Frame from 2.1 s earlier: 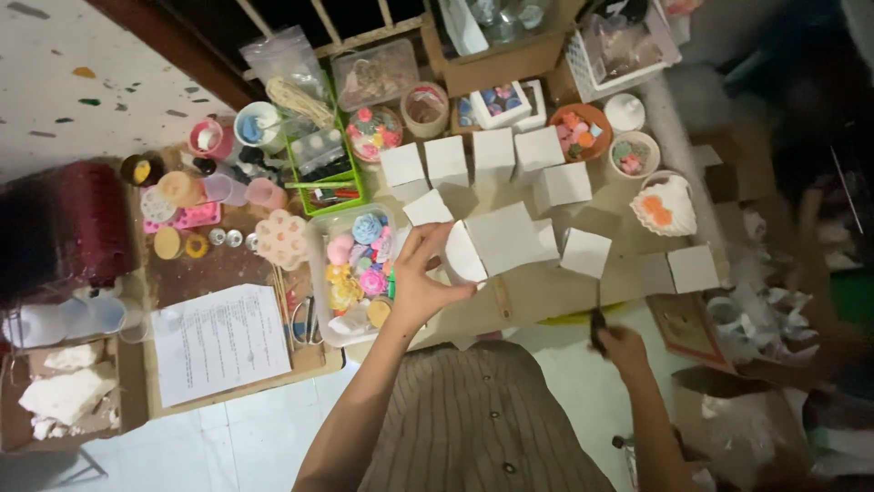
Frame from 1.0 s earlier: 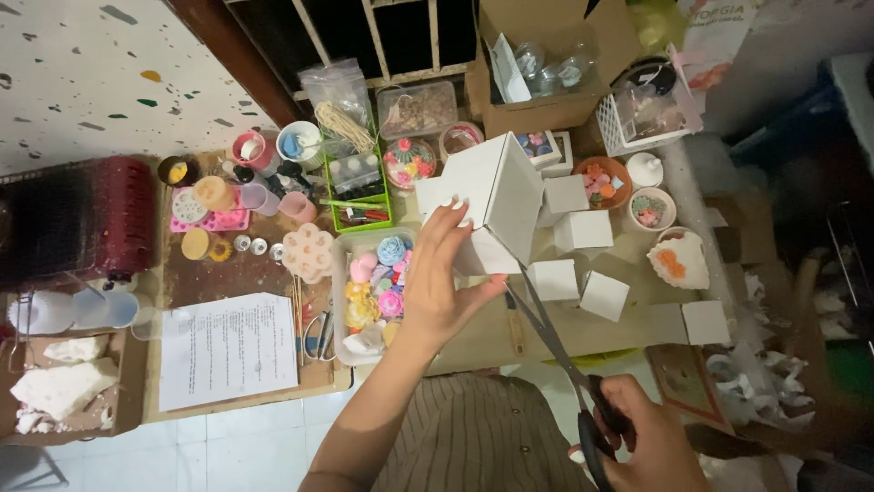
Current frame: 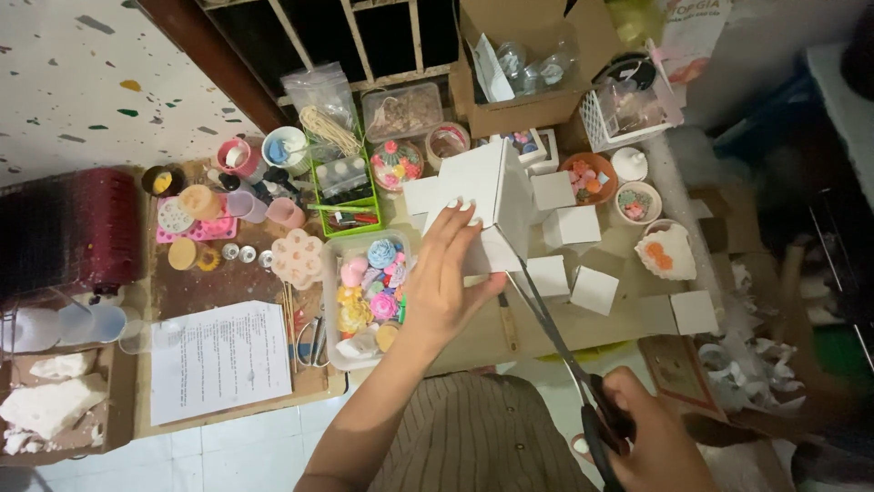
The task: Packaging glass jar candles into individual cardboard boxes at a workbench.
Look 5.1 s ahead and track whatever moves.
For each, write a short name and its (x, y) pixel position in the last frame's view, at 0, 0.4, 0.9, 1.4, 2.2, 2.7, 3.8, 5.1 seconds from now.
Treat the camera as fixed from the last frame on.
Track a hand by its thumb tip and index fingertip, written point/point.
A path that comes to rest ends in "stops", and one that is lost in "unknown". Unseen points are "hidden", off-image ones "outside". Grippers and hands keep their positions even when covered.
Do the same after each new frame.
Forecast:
black-handled scissors: (579, 377) (577, 367) (580, 370) (586, 370) (601, 323) stops
small white cardboard box: (483, 205) (500, 223) (516, 234) (506, 233) (474, 306) (469, 310) (453, 301) (464, 285)
left hand: (500, 271)/(475, 226) (525, 290)/(506, 235) (531, 297)/(508, 241) (513, 290)/(512, 243) (477, 335)/(480, 290) (462, 334)/(474, 290) (429, 283)/(424, 288) (459, 336)/(447, 291)
right hand: (571, 435)/(602, 407) (561, 408)/(594, 395) (571, 410)/(593, 391) (578, 403)/(602, 404) (591, 333)/(608, 329) (463, 335)/(477, 286) (466, 314)/(476, 292) (456, 326)/(472, 291)

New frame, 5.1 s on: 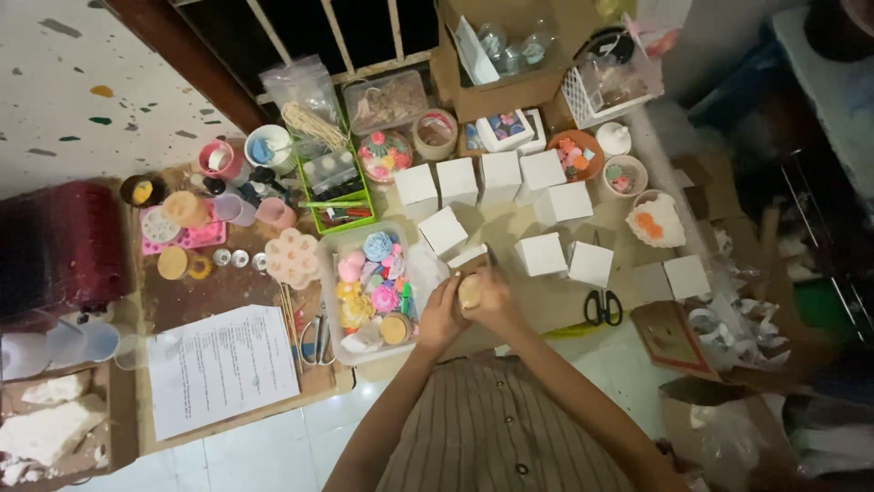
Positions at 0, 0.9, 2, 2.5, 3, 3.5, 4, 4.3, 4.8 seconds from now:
clear glass jar: (470, 297) (474, 275) (589, 294) (552, 318) (539, 300) (537, 298) (528, 303) (518, 323) (477, 296)
round wooden lid: (470, 291) (506, 263) (622, 302) (571, 319) (544, 293) (544, 289) (554, 310) (538, 321) (605, 282)
clear bubble wrap sleeve: hidden (460, 270) (408, 257) (423, 259) stops
black and white paper insert: hidden (466, 288) (575, 290) (539, 316) (531, 312) (522, 306) (512, 300) (505, 327) (477, 298)
left hand: (468, 317)/(453, 274) (449, 271)/(462, 260) (406, 276)/(404, 254) (437, 286)/(438, 266) (402, 260)/(399, 248) (448, 289)/(437, 271) (490, 333)/(490, 266) (517, 350)/(521, 291) (495, 325)/(486, 268)
right hand: (465, 307)/(478, 272) (501, 298)/(531, 269) (601, 307)/(619, 291) (549, 327)/(586, 308) (528, 303)/(560, 288) (522, 299)/(561, 278) (531, 324)/(572, 299) (517, 345)/(536, 294) (645, 275)/(583, 258)

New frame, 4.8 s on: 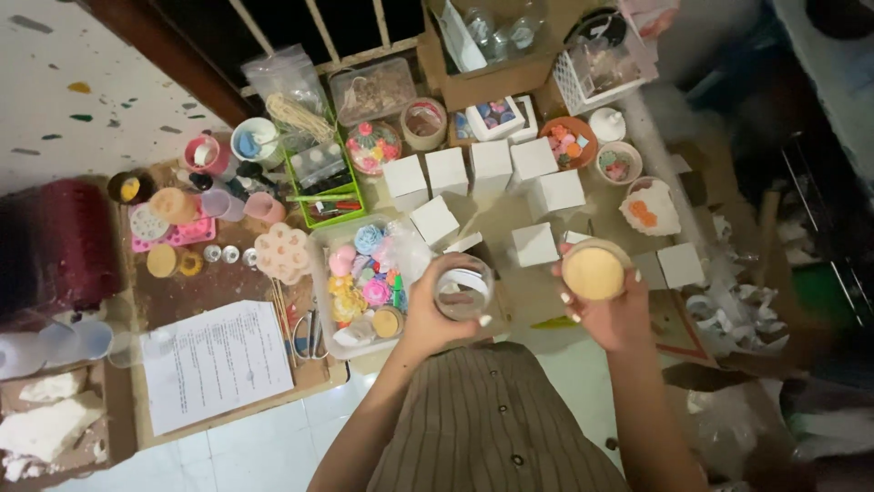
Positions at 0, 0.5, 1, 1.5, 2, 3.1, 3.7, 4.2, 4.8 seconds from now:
clear glass jar: (463, 290) (287, 294) (331, 309) (416, 268) (616, 224) (477, 236) (153, 345) (174, 337) (164, 332)
round wooden lid: (594, 272) (417, 324) hidden hidden hidden hidden (375, 313) stops
black and white paper insert: (463, 292) (295, 295) (349, 304) (437, 274) (784, 274) hidden hidden hidden hidden
left hand: (482, 319)/(472, 261) (318, 298)/(272, 274) (373, 317)/(313, 279) (425, 294)/(425, 242) (617, 274)/(596, 198) (421, 239)/(464, 204) (180, 329)/(146, 352) (200, 323)/(164, 346) (222, 339)/(203, 344)
right hand: (635, 264)/(572, 247) (426, 326)/(420, 309) (402, 295)/(403, 273) (455, 311)/(452, 290) (799, 281)/(799, 282) (720, 171)/(725, 170) unknown

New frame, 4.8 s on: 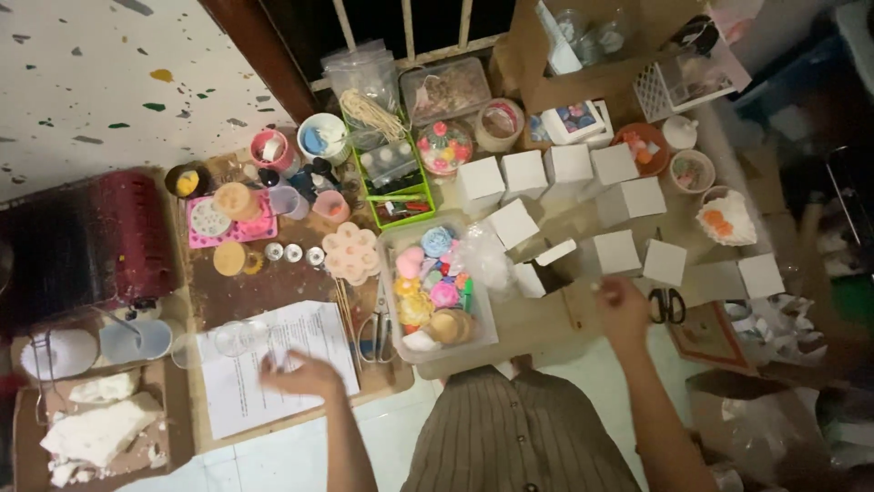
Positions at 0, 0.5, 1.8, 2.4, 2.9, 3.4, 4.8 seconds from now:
small white cardboard box: (544, 273) (544, 272) (534, 271) (617, 246) (735, 255) (754, 265) (707, 239)
small white cardboard box: (664, 262) (664, 262) (664, 262) (664, 262) (664, 262) (664, 262) (637, 253)
left hand: (296, 350)/(277, 354) (546, 313)/(542, 282) (526, 294)/(517, 291) (485, 312)/(484, 307) (460, 327)/(464, 328) (661, 354)/(677, 337) (613, 372)/(625, 342)
right hand: (604, 289)/(608, 277) (561, 273)/(570, 248) (555, 294)/(550, 280) (633, 274)/(659, 226) (723, 268)/(776, 264) (769, 284)/(828, 286) (629, 273)/(653, 235)

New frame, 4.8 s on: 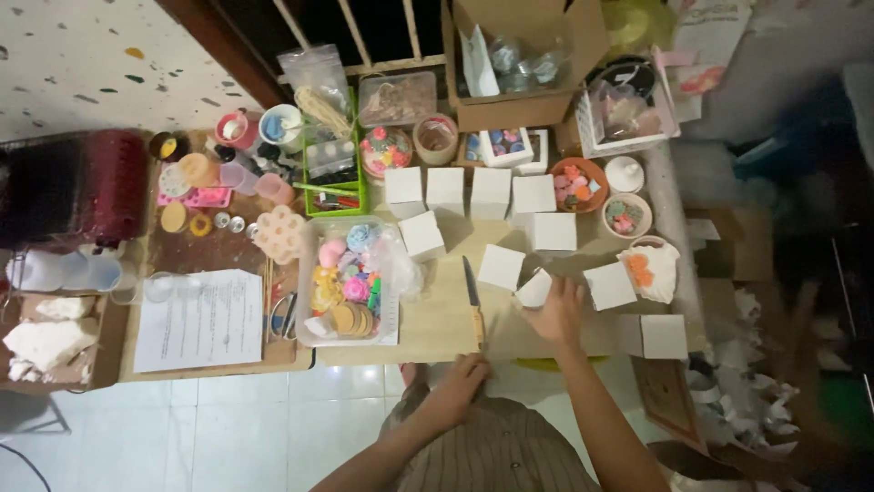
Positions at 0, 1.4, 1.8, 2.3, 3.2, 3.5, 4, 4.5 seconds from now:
small white cardboard box: (537, 288) (466, 323) (464, 327) (460, 360) (492, 290) (494, 282) stops
clear glass jar: hidden hidden hidden hidden (530, 316) (534, 314) (398, 333) (236, 332)
round wooden lid: hidden hidden hidden (465, 354) (567, 330) (568, 330) (429, 331) (327, 323)
black and white paper insert: hidden hidden hidden hidden (516, 313) (519, 311) (385, 337) (236, 335)
left hand: (472, 398)/(489, 371) (445, 367)/(419, 299) (440, 375)/(425, 314) (436, 401)/(435, 331) (494, 317)/(479, 263) (473, 308)/(477, 266) (376, 316)/(391, 306) (208, 326)/(232, 319)
right hand: (518, 306)/(548, 272) (527, 312)/(564, 272) (479, 362)/(476, 342) (454, 384)/(466, 335) (557, 347)/(569, 311) (555, 349)/(575, 314) (421, 350)/(428, 311) (323, 343)/(319, 311)

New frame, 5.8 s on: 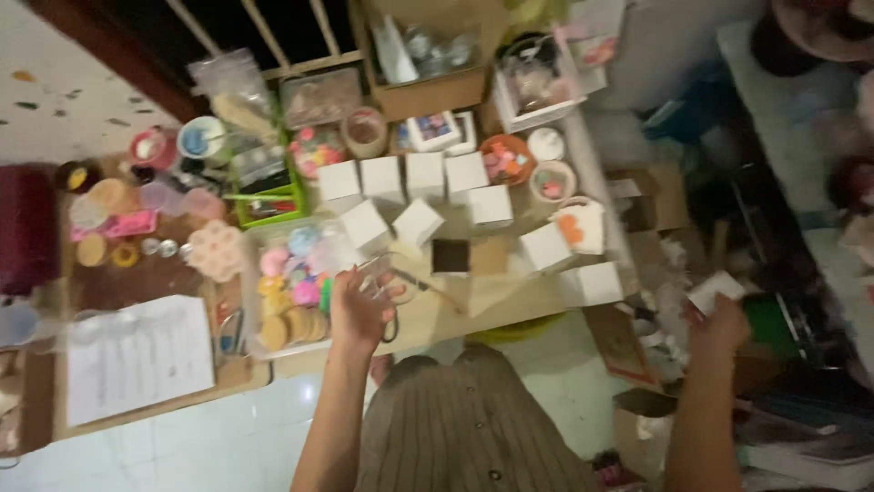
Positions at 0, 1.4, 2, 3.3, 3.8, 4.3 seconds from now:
clear glass jar: (384, 280) (116, 318) (121, 312) (126, 306) stops
crumpled white tissue: hidden hidden hidden (274, 317) (395, 292) hidden
left hand: (349, 271)/(372, 266) (159, 314)/(112, 322) (165, 313)/(120, 327) (250, 323)/(250, 324) (207, 329)/(209, 325) (217, 343)/(220, 339)
right hand: (727, 283)/(729, 293) (330, 306)/(329, 288) (263, 333)/(258, 312) (264, 321)/(272, 298) (390, 294)/(398, 287) (364, 302)/(360, 296)

